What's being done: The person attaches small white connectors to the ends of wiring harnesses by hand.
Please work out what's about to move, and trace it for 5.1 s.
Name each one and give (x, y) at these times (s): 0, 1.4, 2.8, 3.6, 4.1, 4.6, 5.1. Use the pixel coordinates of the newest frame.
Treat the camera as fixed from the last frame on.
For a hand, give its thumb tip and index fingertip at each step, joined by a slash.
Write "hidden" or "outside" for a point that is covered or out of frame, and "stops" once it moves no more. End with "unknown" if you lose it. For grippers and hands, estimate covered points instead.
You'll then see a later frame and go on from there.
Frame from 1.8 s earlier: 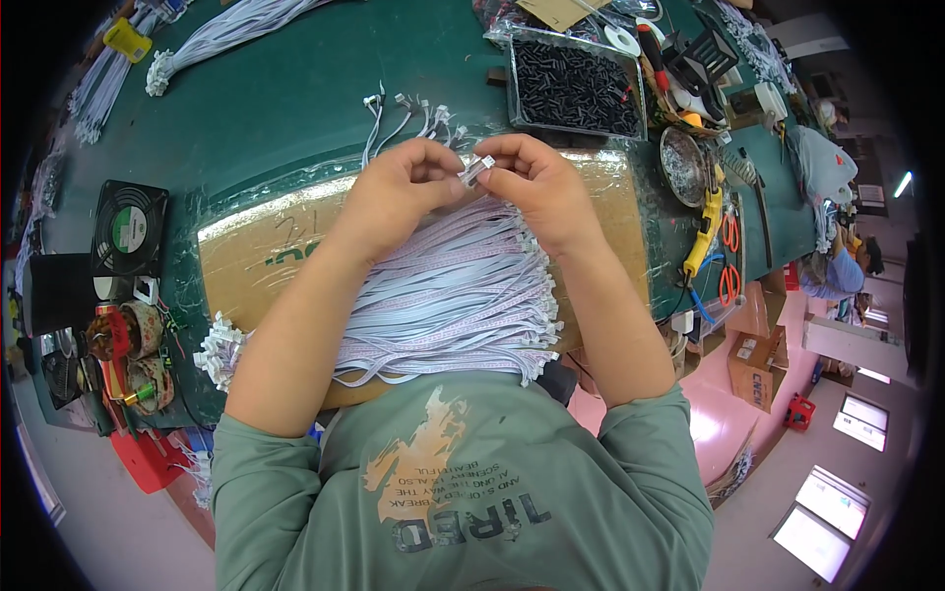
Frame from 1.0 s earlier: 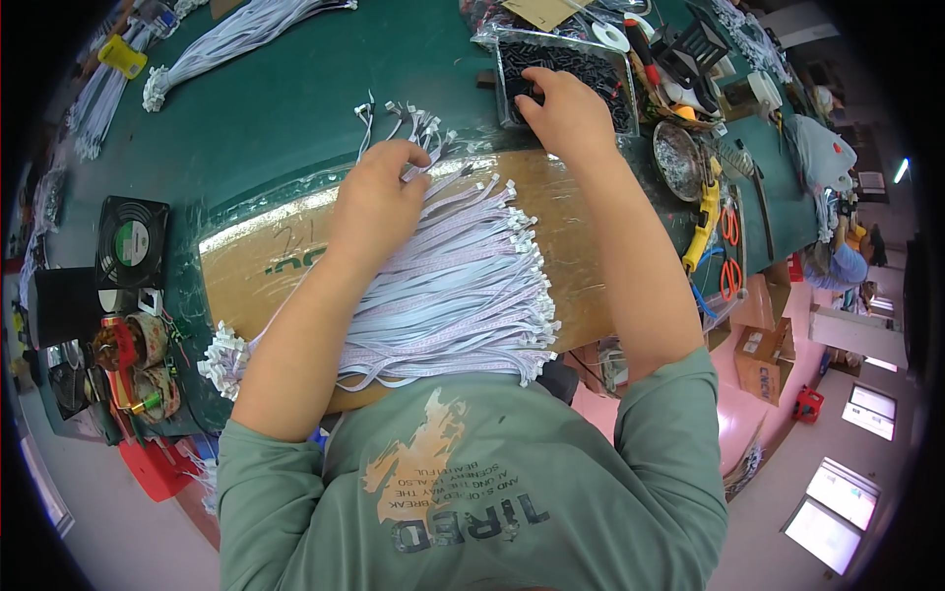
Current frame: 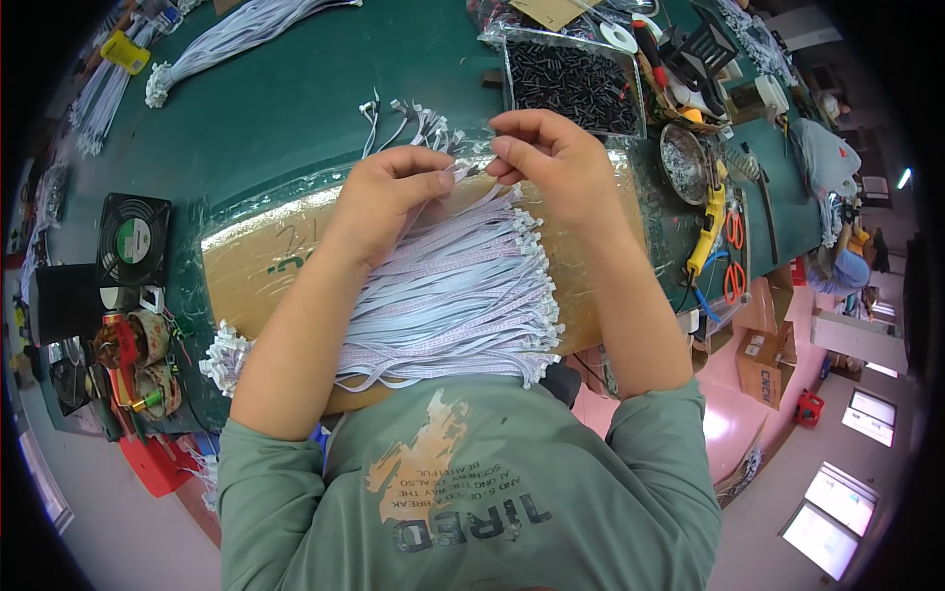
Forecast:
white ribbon cable with connectors: (418, 211) (420, 220) (418, 219) (455, 172) (428, 158) hidden hidden
white ribbon cable with connectors: hidden hidden hidden hidden (461, 214) (479, 198) (454, 171)
small black sleeve: (490, 134) (474, 157) (465, 167) hidden hidden hidden hidden
left hand: (449, 179)/(451, 166) (452, 184)/(452, 173) (451, 182)/(451, 168) (451, 184)/(452, 162) (430, 170)/(418, 153) (461, 205)/(455, 193) (457, 187)/(456, 173)
right hand: (501, 143)/(495, 127) (486, 155)/(482, 137) (478, 161)/(470, 150) (475, 170)/(471, 144) (503, 179)/(501, 158) (505, 179)/(507, 172) (467, 173)/(461, 158)

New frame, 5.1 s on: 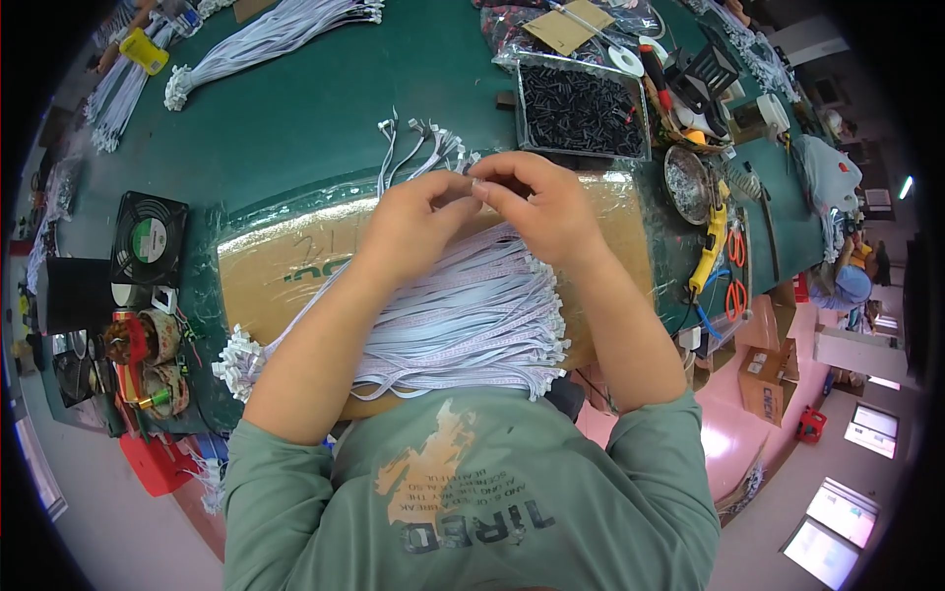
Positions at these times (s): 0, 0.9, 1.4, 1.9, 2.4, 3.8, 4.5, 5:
white ribbon cable with connectors: (471, 189) (456, 204) (454, 191) (497, 186) (493, 174) (456, 222) stops
left hand: (472, 205)/(472, 191) (436, 185)/(437, 186) (442, 191)/(447, 191) (486, 201)/(485, 194) (491, 193)/(488, 182) (475, 196)/(474, 192) stops
right hand: (483, 192)/(477, 177) (481, 178)/(471, 158) (475, 170)/(467, 148) (569, 125)/(578, 102) (586, 102)/(585, 95) (507, 165)/(502, 144) (506, 170)/(495, 141) (502, 168)/(488, 142)

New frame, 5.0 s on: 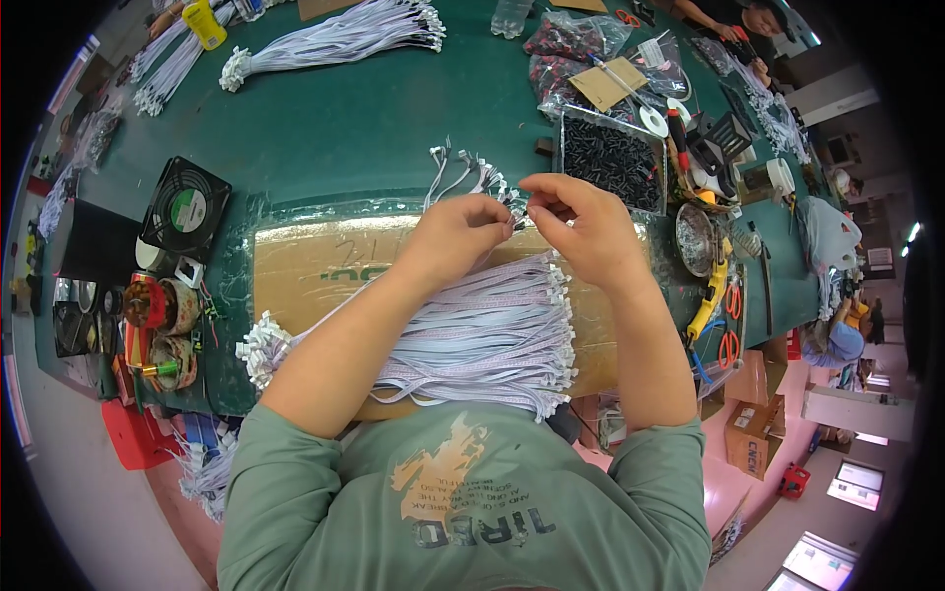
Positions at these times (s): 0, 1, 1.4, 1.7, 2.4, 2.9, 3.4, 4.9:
white ribbon cable with connectors: (487, 254) (487, 255) (487, 255) (486, 255) (487, 252) (503, 219) (497, 223) hidden
left hand: (509, 232)/(508, 227) (511, 232)/(509, 225) (510, 229)/(509, 222) (510, 229)/(507, 223) (511, 230)/(508, 220) (505, 237)/(504, 212) (493, 219)/(486, 193) (494, 244)/(485, 238)
right hand: (539, 209)/(530, 184) (540, 202)/(535, 167) (533, 201)/(532, 169) (532, 204)/(533, 170) (533, 203)/(539, 172) (518, 221)/(517, 191) (560, 176)/(570, 148) (586, 164)/(589, 153)

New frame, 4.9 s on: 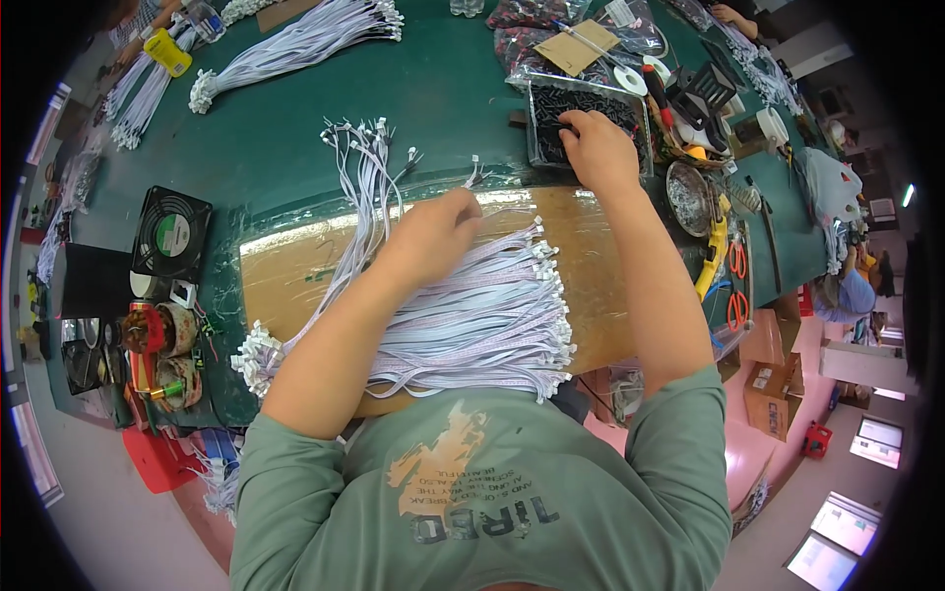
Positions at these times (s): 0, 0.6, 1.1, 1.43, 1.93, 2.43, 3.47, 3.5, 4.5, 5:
white ribbon cable with connectors: (471, 180) (478, 167) (476, 176) (484, 193) (462, 237) (461, 238) (461, 240) (461, 240) (447, 235) (448, 236)
small black sleeve: hidden hidden (510, 162) (483, 181) (502, 175) (491, 182) (484, 192) (486, 192) hidden hidden
left hand: (476, 225)/(467, 220) (463, 182)/(468, 171) (467, 190)/(471, 180) (480, 205)/(481, 196) (476, 199)/(472, 190) (474, 199)/(472, 190) (477, 201)/(474, 192) (477, 201)/(474, 192) (462, 195)/(453, 172) (469, 197)/(462, 181)
right hand: (566, 133)/(568, 121) (577, 126)/(580, 124) (530, 166)/(520, 151) (507, 184)/(495, 170) (511, 178)/(506, 165) (498, 185)/(494, 171) (492, 181)/(487, 141) (493, 181)/(487, 140) (489, 178)/(481, 154) (484, 181)/(475, 149)

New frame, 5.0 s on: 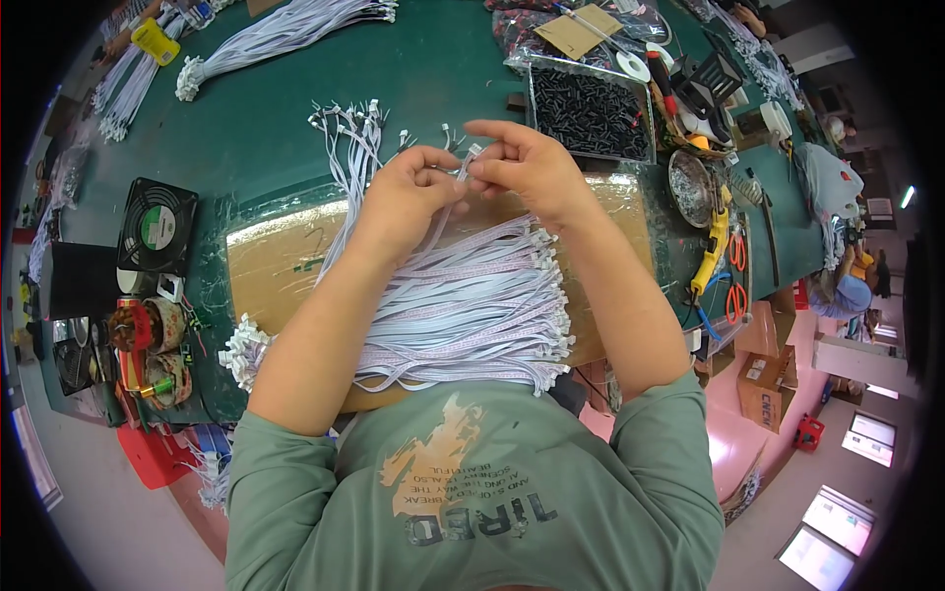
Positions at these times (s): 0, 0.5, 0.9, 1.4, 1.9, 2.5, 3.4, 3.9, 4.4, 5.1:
white ribbon cable with connectors: (440, 223) (429, 144) (445, 150) stops
white ribbon cable with connectors: hidden hidden hidden (498, 212) (475, 222) (473, 197) (448, 235) stops
small black sleeve: hidden hidden hidden hidden (560, 117) (500, 158) (507, 168) stops
left hand: (462, 182)/(455, 165) (431, 163)/(416, 145) (472, 204)/(467, 180) (479, 221)/(484, 208) (469, 183)/(471, 176) (473, 186)/(477, 178) (477, 195)/(475, 187) (476, 198)/(475, 189) (475, 199)/(474, 189) (473, 196)/(468, 184)
right hand: (478, 165)/(468, 132) (534, 120)/(537, 92) (553, 119)/(557, 104) (569, 108)/(569, 101) (567, 122)/(560, 110) (512, 158)/(496, 155) (512, 167)/(507, 158) (511, 170)/(503, 165) (508, 170)/(500, 171) (514, 171)/(505, 164)

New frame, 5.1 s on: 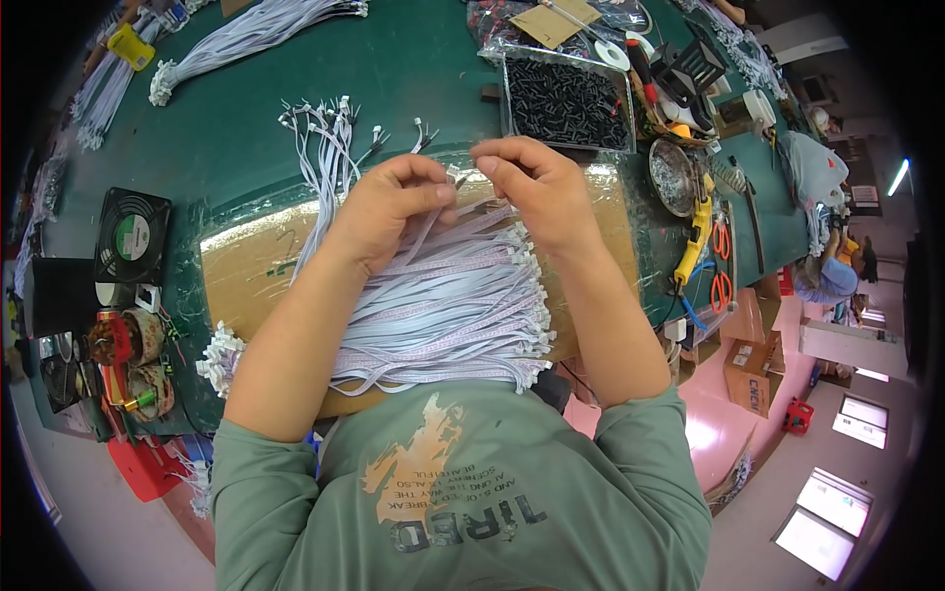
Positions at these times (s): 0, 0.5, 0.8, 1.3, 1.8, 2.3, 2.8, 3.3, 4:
white ribbon cable with connectors: (422, 233) (422, 232) (423, 233) (452, 202) (399, 219) (376, 167) stops
white ribbon cable with connectors: hidden hidden hidden hidden (454, 213) (454, 213) (477, 201) (477, 200) (482, 205)
small black sleeve: (474, 163) (466, 175) (460, 186) hidden hidden hidden hidden hidden hidden
small black sleeve: hidden hidden hidden hidden hidden hidden (546, 88) (506, 149) (487, 187)
left hand: (446, 191)/(441, 179) (446, 190)/(441, 179) (447, 193)/(444, 181) (451, 208)/(450, 178) (409, 171)/(397, 151) (437, 196)/(437, 170) (467, 211)/(469, 197) (465, 203)/(467, 191) (472, 211)/(473, 201)
right hand: (487, 163)/(478, 156) (482, 169)/(473, 161) (470, 179)/(463, 171) (470, 194)/(458, 162) (542, 108)/(547, 82) (537, 104)/(545, 98) (548, 93)/(554, 90) (518, 152)/(511, 140) (498, 192)/(495, 176)

